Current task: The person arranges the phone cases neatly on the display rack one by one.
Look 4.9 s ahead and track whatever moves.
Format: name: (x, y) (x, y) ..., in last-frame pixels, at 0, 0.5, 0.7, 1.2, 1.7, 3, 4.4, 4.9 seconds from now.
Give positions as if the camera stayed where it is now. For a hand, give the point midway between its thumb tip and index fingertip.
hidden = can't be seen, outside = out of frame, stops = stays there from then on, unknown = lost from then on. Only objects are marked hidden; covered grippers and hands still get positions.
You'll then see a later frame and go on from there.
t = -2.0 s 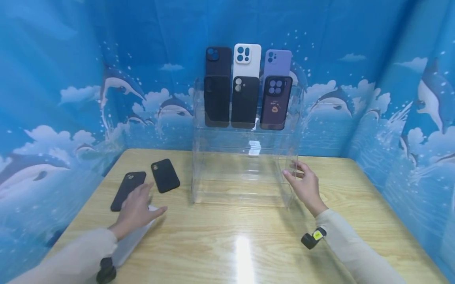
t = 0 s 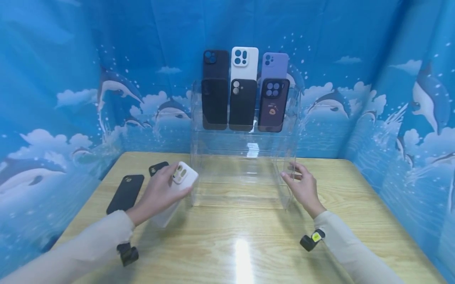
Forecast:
white phone case: (173, 194) (199, 171) (210, 163) (240, 145) (262, 133) (262, 131) (273, 132) (272, 131)
left hand: (184, 174) (208, 152) (218, 143) (247, 127) (267, 112) (262, 110) (273, 114) (268, 122)

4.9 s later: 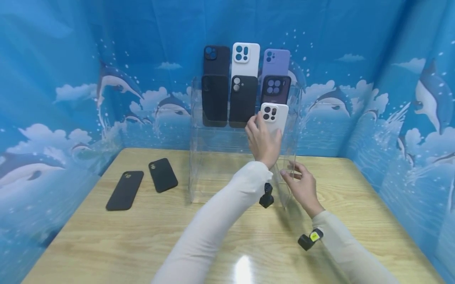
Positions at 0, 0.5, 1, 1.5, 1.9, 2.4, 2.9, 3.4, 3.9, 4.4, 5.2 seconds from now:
black phone case: (124, 191) (124, 191) (124, 191) (124, 191) (124, 191) (124, 191) (124, 191) (125, 190) (126, 190) (127, 190) (138, 157)
left hand: (269, 120) (265, 129) (264, 130) (259, 133) (237, 136) (183, 155) (130, 169) (125, 178) (134, 180) (133, 178) (142, 138)

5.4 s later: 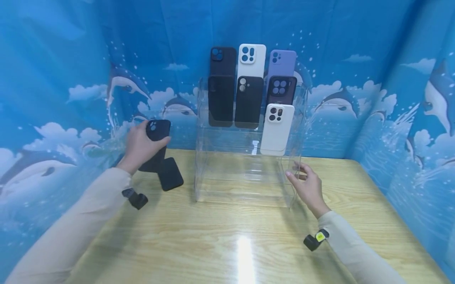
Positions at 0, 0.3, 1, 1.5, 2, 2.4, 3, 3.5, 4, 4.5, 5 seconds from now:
black phone case: (154, 146) (176, 135) (227, 122) (243, 119) (247, 124) (247, 128) stops
left hand: (157, 127) (177, 115) (228, 101) (243, 100) (247, 108) (246, 111) (248, 112) (247, 114) (247, 114) (237, 110) (200, 114)

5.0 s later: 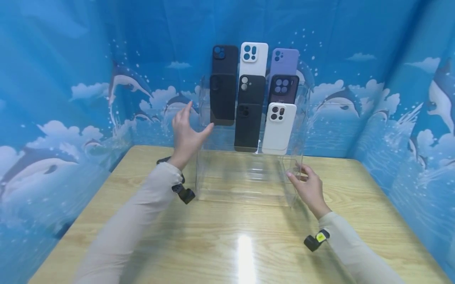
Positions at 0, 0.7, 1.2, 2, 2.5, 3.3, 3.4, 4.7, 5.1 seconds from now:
black phone case: (171, 173) (171, 173) (171, 172) (164, 182) (162, 186) (161, 184) (160, 183) (178, 136) (200, 125)
left hand: (201, 112) (161, 147) (169, 162) (165, 176) (167, 176) (164, 169) (163, 168) (183, 115) (204, 104)

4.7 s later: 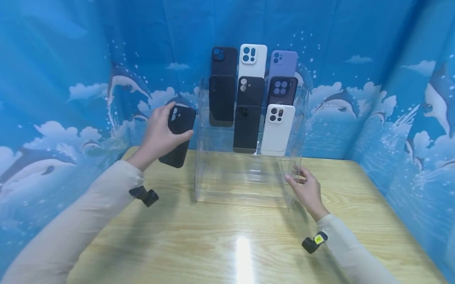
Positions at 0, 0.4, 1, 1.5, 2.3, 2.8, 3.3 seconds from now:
black phone case: (178, 136) (200, 126) (220, 113) (219, 117) (221, 127) (220, 128) hidden
left hand: (182, 116) (204, 105) (220, 93) (219, 99) (221, 110) (220, 110) unknown

